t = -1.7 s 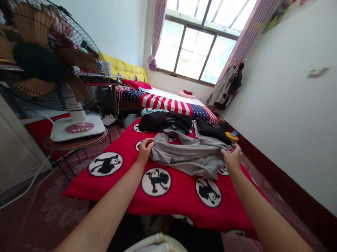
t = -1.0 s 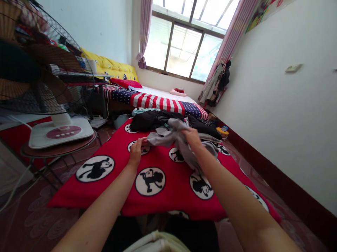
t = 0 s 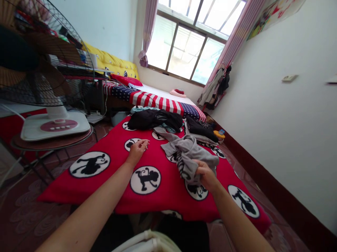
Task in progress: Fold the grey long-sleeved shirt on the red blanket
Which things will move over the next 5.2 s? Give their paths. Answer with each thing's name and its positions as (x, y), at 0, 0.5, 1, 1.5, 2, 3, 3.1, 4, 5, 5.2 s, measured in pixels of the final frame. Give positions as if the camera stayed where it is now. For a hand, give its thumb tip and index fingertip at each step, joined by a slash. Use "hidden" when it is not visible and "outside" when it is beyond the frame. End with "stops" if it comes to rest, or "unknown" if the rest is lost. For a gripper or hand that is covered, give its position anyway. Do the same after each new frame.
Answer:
grey long-sleeved shirt: (191, 155) (192, 162) (181, 157) (176, 161) (171, 160) (167, 167) (167, 170) (172, 159) (154, 143) (172, 145)
left hand: (148, 141)/(150, 142) (187, 160)/(185, 146) (157, 140)/(157, 138) (162, 139)/(158, 130) (140, 150)/(138, 147) (134, 158)/(131, 154) (142, 156)/(141, 152) (137, 142)/(140, 136) (136, 157)/(141, 155) (119, 135)/(125, 131)
right hand: (194, 172)/(190, 168) (177, 188)/(169, 184) (178, 188)/(171, 182) (175, 190)/(171, 186) (181, 172)/(176, 173) (202, 186)/(198, 182) (203, 197)/(197, 190) (218, 142)/(211, 144) (209, 145)/(205, 144) (219, 137)/(217, 138)

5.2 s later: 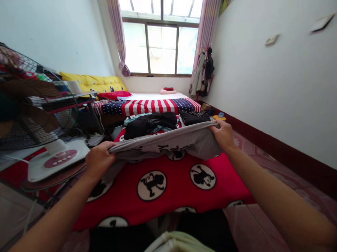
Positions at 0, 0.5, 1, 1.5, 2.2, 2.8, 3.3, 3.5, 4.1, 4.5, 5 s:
grey long-sleeved shirt: (166, 145) (181, 140) (171, 156) (169, 158) (168, 156) (167, 153) (173, 154) (173, 154) (169, 151) (179, 148) (172, 152)
left hand: (113, 151)/(119, 146) (112, 146)/(118, 136) (111, 174)/(117, 173) (144, 152)/(144, 147) (139, 160)/(139, 153) (149, 137)/(146, 129) (129, 171)/(128, 168) (120, 189)/(119, 187) (149, 179)/(157, 168) (152, 168)/(154, 165) (117, 152)/(120, 153)
right hand: (209, 123)/(208, 125) (246, 122)/(247, 119) (233, 158)/(227, 153) (191, 143)/(190, 140) (184, 137)/(186, 139) (188, 136)/(189, 130) (141, 194)/(130, 189) (127, 207)/(125, 174) (174, 164)/(171, 156) (193, 158)/(193, 154) (182, 174)/(182, 174)

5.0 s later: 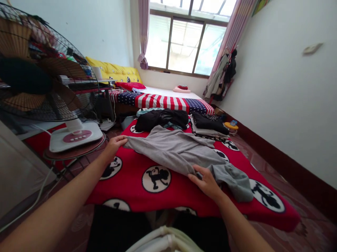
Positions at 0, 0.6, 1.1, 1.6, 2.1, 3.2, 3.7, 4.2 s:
grey long-sleeved shirt: (182, 151) (182, 156) (184, 158) (183, 157) (175, 156) (184, 160) (185, 159) (190, 157)
left hand: (129, 141)/(131, 142) (158, 171)/(163, 161) (170, 161)/(165, 167) (170, 160)/(166, 164) (167, 154)/(165, 149) (165, 155)/(165, 154) stops
right hand: (189, 175)/(188, 175) (224, 186)/(218, 177) (251, 157)/(242, 160) (210, 151)/(209, 149) (192, 149)/(191, 141) (216, 148)/(217, 151) (225, 163)/(229, 162) (249, 147)/(249, 144)

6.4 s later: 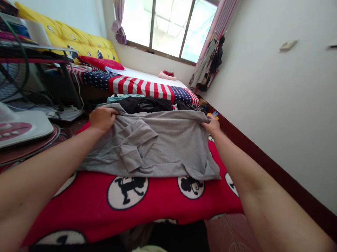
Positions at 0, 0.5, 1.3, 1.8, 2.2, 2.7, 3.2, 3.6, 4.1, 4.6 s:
grey long-sleeved shirt: (155, 143) (148, 144) (156, 152) (156, 162) (149, 172) (149, 172) (149, 172) (144, 170) (155, 170) (157, 159)
left hand: (116, 116)/(118, 113) (120, 157)/(121, 153) (87, 165)/(96, 164) (131, 154)/(135, 146) (130, 151)/(128, 142) (109, 153)/(109, 149) (106, 157)/(113, 150) (117, 157)/(121, 149) (127, 161)/(129, 148) (130, 167)/(130, 161)

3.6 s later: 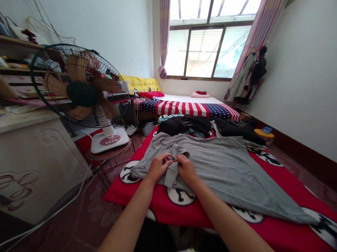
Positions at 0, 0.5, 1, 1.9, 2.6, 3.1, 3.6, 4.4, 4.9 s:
grey long-sleeved shirt: (208, 165) (216, 167) (212, 163) (202, 162) (205, 157) (202, 157) stops
left hand: (171, 162)/(173, 156) (179, 166)/(179, 156) (181, 172)/(180, 167) unknown
right hand: (179, 164)/(174, 162) (177, 163)/(177, 168) (194, 190)/(191, 176) (301, 197)/(296, 195) (258, 167)/(264, 168) (222, 173)/(220, 173) (241, 173)/(242, 165) (214, 170)/(212, 160) (214, 169)/(212, 160)

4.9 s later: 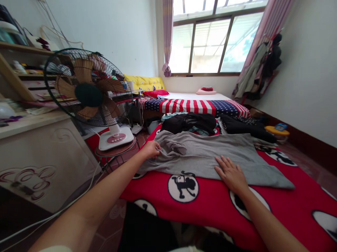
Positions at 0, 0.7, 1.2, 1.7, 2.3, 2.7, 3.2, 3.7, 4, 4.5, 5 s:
grey long-sleeved shirt: (204, 155) (204, 155) (204, 155) (204, 155) (202, 155) (189, 153) (197, 155) (196, 155) (195, 153) (195, 156) (197, 156)
left hand: (161, 154)/(162, 150) (149, 151)/(148, 147) (141, 159)/(139, 160) (176, 162)/(181, 159) (175, 163)/(180, 160) (168, 157)/(174, 157) (172, 160)/(177, 159) (168, 157)/(173, 154) (167, 154)/(170, 151) (177, 163)/(180, 155) (181, 162)/(183, 150)
right hand: (217, 167)/(216, 158) (217, 167)/(216, 158) (217, 167)/(216, 158) (217, 167)/(216, 159) (184, 147)/(187, 140) (201, 125)/(194, 120) (221, 146)/(214, 143) (217, 144)/(214, 141) (224, 142)/(222, 141) (219, 143)/(213, 143) (217, 148)/(211, 143)

